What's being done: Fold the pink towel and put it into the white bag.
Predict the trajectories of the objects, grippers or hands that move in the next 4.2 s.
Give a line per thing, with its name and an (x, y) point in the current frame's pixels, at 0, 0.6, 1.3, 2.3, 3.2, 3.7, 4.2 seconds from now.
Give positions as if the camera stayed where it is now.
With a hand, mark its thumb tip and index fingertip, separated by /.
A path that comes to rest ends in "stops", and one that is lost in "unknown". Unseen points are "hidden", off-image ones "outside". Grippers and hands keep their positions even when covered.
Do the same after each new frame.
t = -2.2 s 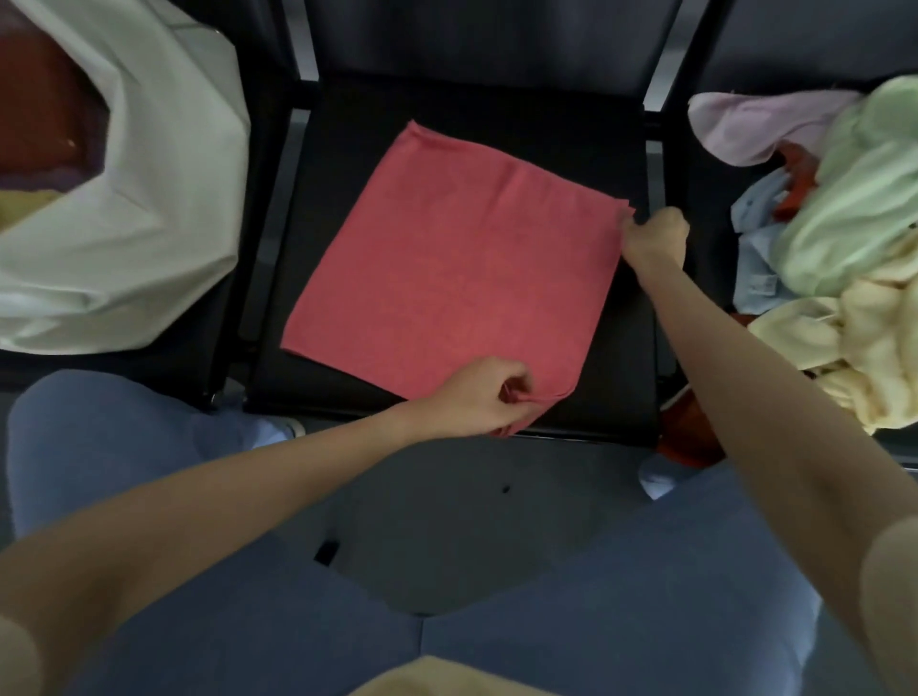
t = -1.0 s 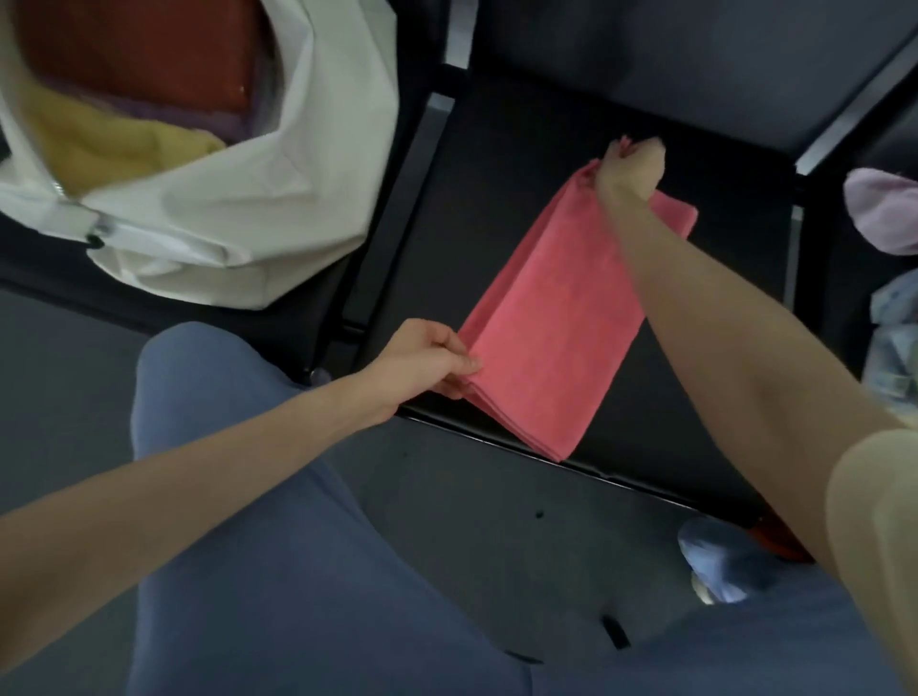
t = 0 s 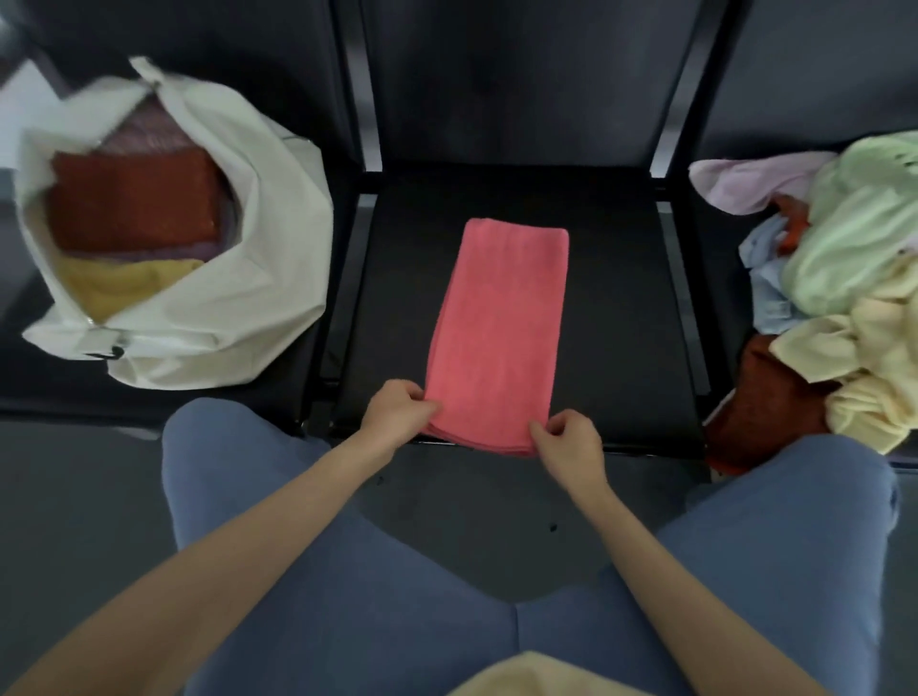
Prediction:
pink towel: (499, 337) (506, 331) (503, 327) (511, 371) (442, 349) (186, 231) (173, 241)
left hand: (432, 407)/(431, 412) (452, 347)/(462, 351) (464, 400)/(469, 362) (456, 336)/(449, 326) (398, 338)/(377, 335) (106, 217)/(72, 206) (100, 247)/(69, 247)
right hand: (530, 424)/(542, 437) (558, 355)/(555, 356) (559, 408)/(543, 345) (571, 325)/(569, 331) (471, 330)/(485, 331) (220, 231)/(200, 155) (184, 227)/(157, 198)

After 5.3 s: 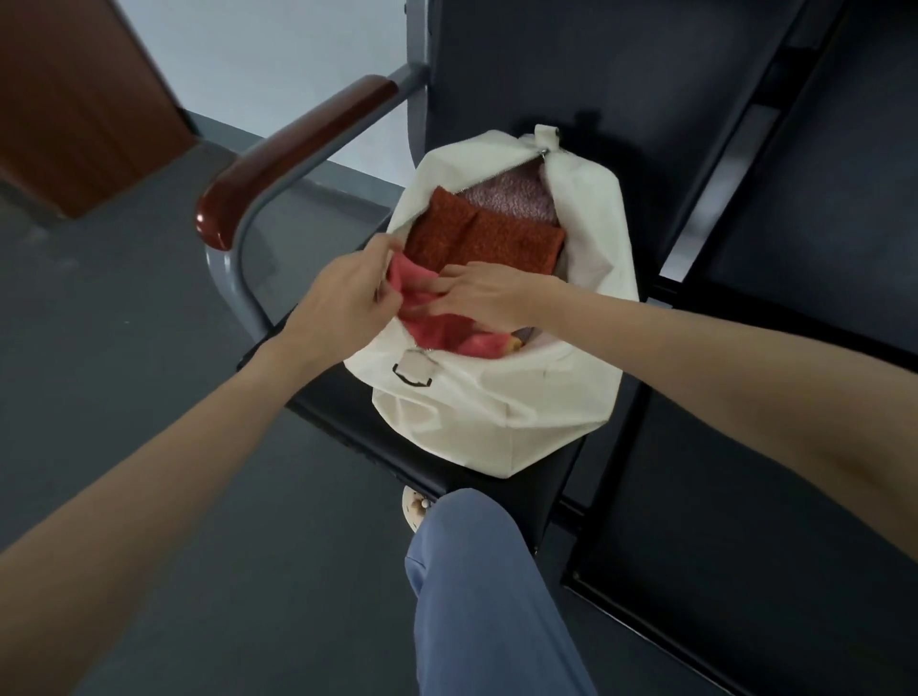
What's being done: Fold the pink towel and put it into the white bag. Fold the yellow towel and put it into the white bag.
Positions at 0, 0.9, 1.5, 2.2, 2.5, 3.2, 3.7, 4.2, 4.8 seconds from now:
pink towel: (442, 324) (537, 356) stops
left hand: (384, 280)/(393, 251) (509, 309)/(503, 258) outside outside outside outside outside (794, 588)/(822, 575) (857, 486)/(883, 488)
right hand: (457, 317)/(407, 308) (714, 368)/(694, 342) outside outside outside outside outside outside (915, 601)/(905, 563)

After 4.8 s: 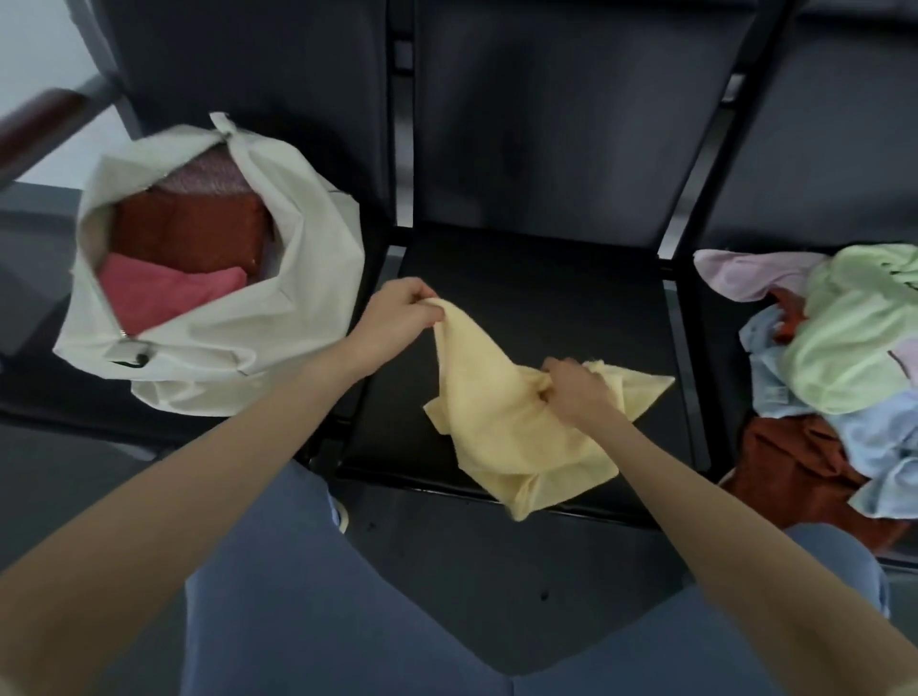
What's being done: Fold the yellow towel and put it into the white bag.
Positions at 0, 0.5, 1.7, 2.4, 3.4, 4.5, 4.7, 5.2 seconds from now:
pale yellow towel: (516, 416) (561, 375) (546, 408) (531, 405) (556, 374) (646, 285) (639, 303) (652, 228)
left hand: (440, 313)/(446, 308) (448, 363)/(458, 355) (434, 434)/(427, 425) (413, 429)/(414, 424) (414, 400)/(394, 393) (459, 92)/(455, 98) (479, 155)/(471, 163) (499, 53)/(493, 52)
right hand: (547, 386)/(544, 366) (628, 415)/(623, 387) (631, 390)/(629, 384) (560, 336)/(562, 330) (652, 273)/(661, 275) (910, 160)/(917, 162) (870, 186)/(877, 189) (870, 136)/(877, 136)

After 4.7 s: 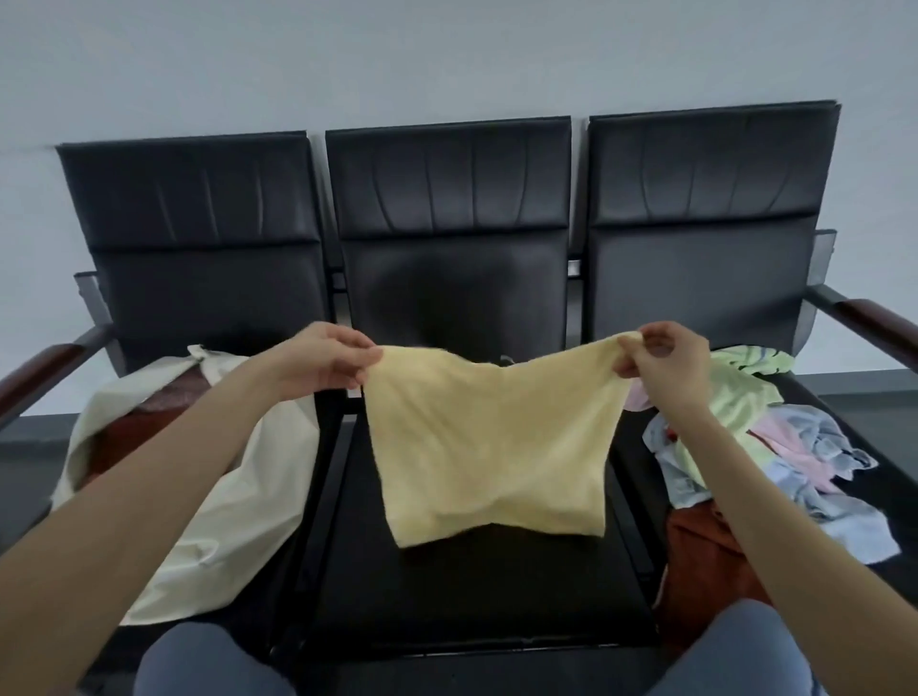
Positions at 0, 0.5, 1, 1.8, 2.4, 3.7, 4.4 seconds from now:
pale yellow towel: (495, 442) (506, 390) (491, 377) (488, 497) (489, 492) (437, 494) (423, 499)
left hand: (380, 361)/(378, 364) (390, 293)/(387, 292) (377, 368)/(374, 363) (480, 609)/(481, 565) (576, 572)/(576, 565) (421, 552)/(398, 540) (372, 567)/(354, 578)
right hand: (630, 337)/(636, 338) (632, 303)/(638, 302) (614, 362)/(622, 358) (590, 594)/(592, 577) (610, 515)/(608, 514) (459, 383)/(464, 384) (426, 440)/(433, 437)

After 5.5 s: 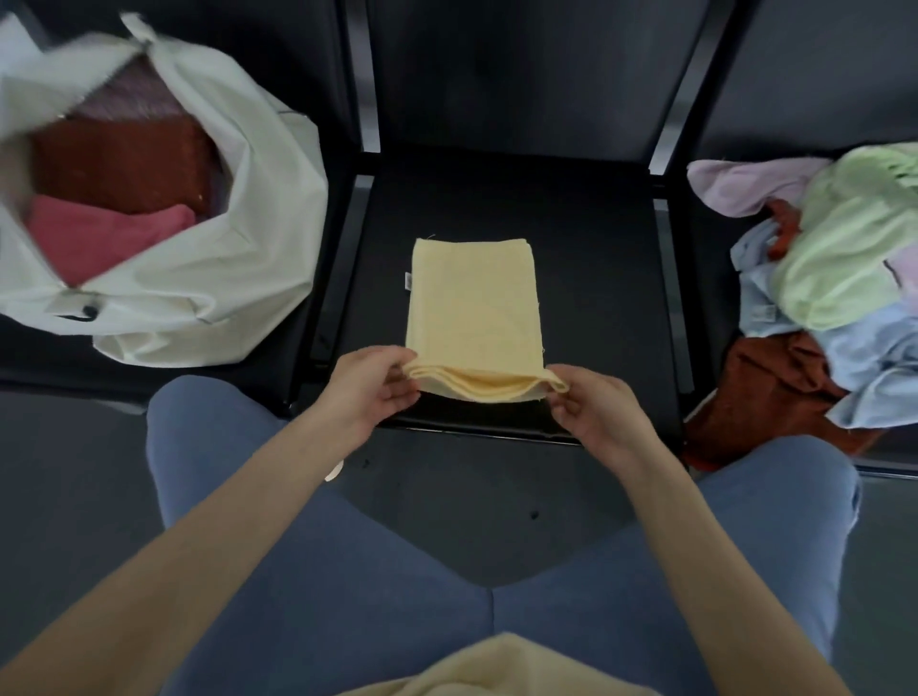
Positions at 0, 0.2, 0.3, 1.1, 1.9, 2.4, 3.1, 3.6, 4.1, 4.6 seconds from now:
pale yellow towel: (476, 323) (475, 324) (475, 323) (475, 325) (479, 342) (471, 346) (97, 184) (41, 194) (41, 209) (26, 221)
left hand: (414, 359)/(416, 358) (418, 342)/(422, 343) (418, 336)/(419, 337) (405, 395)/(418, 386) (413, 301)/(401, 292) (434, 346)/(411, 355) (81, 171)/(59, 154) (36, 175)/(16, 164) outside outside
right hand: (549, 375)/(539, 374) (534, 339)/(533, 339) (526, 335)/(529, 336) (538, 390)/(526, 376) (529, 292)/(535, 293) (512, 334)/(530, 328) (246, 193)/(261, 147) (165, 214)/(146, 164) (132, 246)/(57, 205) (120, 253)/(60, 225)

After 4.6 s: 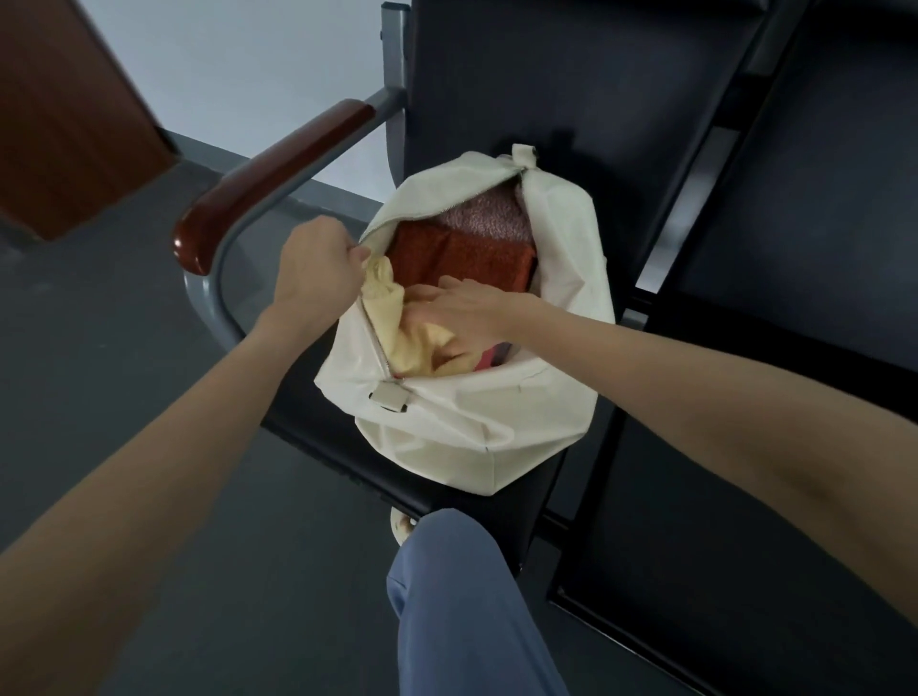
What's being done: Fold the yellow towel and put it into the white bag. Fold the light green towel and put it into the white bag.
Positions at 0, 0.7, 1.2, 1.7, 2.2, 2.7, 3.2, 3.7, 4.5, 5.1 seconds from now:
pale yellow towel: (409, 333) (438, 348) (458, 342) (456, 346) (506, 388) hidden hidden hidden hidden hidden
left hand: (360, 241)/(339, 266) (392, 316)/(405, 302) (461, 358)/(418, 351) (407, 352)/(403, 340) (915, 456)/outside outside outside outside (811, 666)/(825, 669) outside
right hand: (433, 358)/(393, 317) (440, 315)/(439, 302) (511, 385)/(544, 391) (610, 410)/(571, 367) outside outside outside outside outside outside

